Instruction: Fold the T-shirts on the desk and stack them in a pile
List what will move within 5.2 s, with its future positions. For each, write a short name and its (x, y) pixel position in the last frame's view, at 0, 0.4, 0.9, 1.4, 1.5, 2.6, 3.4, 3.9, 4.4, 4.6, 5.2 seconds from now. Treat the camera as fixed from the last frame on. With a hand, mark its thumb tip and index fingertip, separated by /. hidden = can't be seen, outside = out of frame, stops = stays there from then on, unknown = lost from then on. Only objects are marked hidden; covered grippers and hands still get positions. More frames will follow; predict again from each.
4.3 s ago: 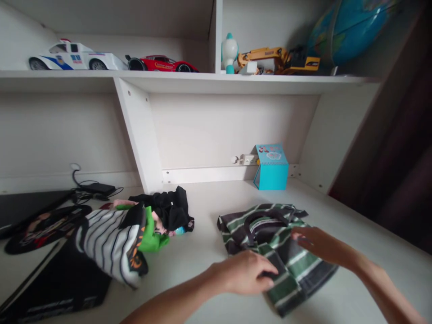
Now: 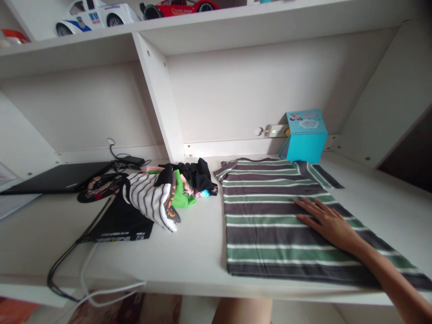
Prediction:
smartphone in a magenta case: hidden hidden hidden (235, 277) (234, 278) (238, 280) (237, 276) (237, 268) (237, 242) (231, 242) (229, 243)
right hand: (300, 218)/(295, 201) (301, 219)/(295, 202) (306, 215)/(299, 196) (247, 319)/(259, 254) (246, 308)/(258, 254) (268, 309)/(266, 264) (261, 313)/(261, 261) (257, 303)/(261, 254) (251, 278)/(260, 234) (247, 273)/(253, 229) (212, 312)/(213, 269)

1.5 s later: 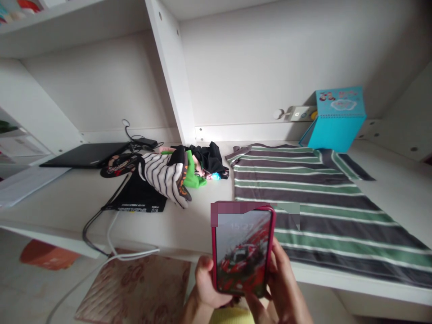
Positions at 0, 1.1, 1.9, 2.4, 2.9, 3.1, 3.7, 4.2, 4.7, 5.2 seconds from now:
smartphone in a magenta case: (242, 252) (247, 253) (246, 250) (247, 243) (248, 221) (241, 220) stops
left hand: (210, 256)/(254, 251) (209, 253)/(244, 245) (213, 246)/(247, 245) unknown
right hand: (254, 278)/(269, 234) (275, 282)/(277, 243) (269, 284)/(272, 240) (265, 275)/(273, 234) (260, 254)/(273, 215) (256, 249)/(266, 209) (220, 277)/(223, 242) (265, 254)/(270, 223) (260, 255)/(264, 224) (257, 255)/(265, 224)

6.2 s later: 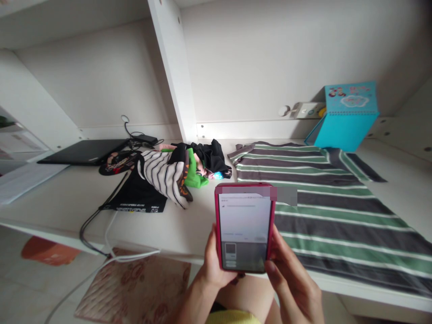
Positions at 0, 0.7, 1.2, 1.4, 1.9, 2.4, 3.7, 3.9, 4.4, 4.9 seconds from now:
right hand: (268, 264)/(274, 233) (251, 252)/(259, 214) (270, 257)/(274, 230) (266, 248)/(274, 231) (279, 253)/(276, 232) stops

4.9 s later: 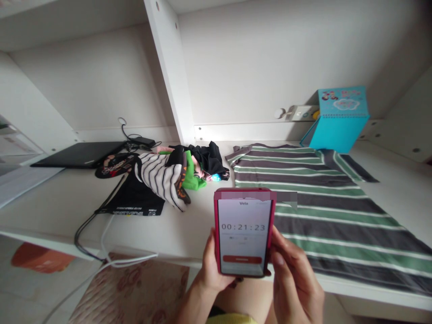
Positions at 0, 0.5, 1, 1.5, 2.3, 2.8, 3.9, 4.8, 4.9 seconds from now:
left hand: (214, 227)/(248, 227) (213, 228)/(252, 227) (213, 228)/(253, 226) (214, 229)/(253, 226) (213, 228)/(251, 228) (215, 229)/(249, 230) (215, 230)/(258, 234) stops
right hand: (275, 255)/(273, 232) (277, 260)/(273, 233) (279, 267)/(278, 236) (277, 270)/(274, 240) (274, 289)/(261, 287) (277, 294)/(261, 285) (274, 258)/(266, 269) stops

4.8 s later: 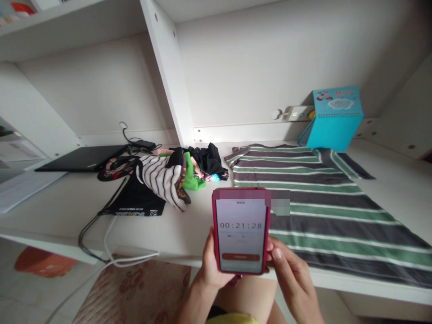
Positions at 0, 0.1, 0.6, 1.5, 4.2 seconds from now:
left hand: (213, 227)/(253, 230) (213, 226)/(253, 230) (213, 226)/(255, 229) (213, 225)/(253, 228) (279, 253)/(300, 252)
right hand: (271, 252)/(262, 262) (271, 251)/(264, 265) (270, 251)/(264, 265) (270, 252)/(266, 270) (307, 197)/(299, 190)

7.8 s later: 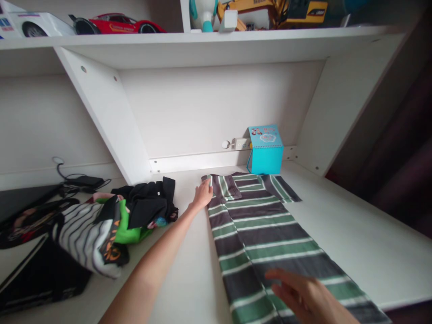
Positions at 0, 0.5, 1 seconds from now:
grey and green striped T-shirt: (269, 234) (263, 231) (260, 228)
left hand: (212, 186)/(213, 179) (209, 195)/(210, 188) (210, 196)/(211, 188)

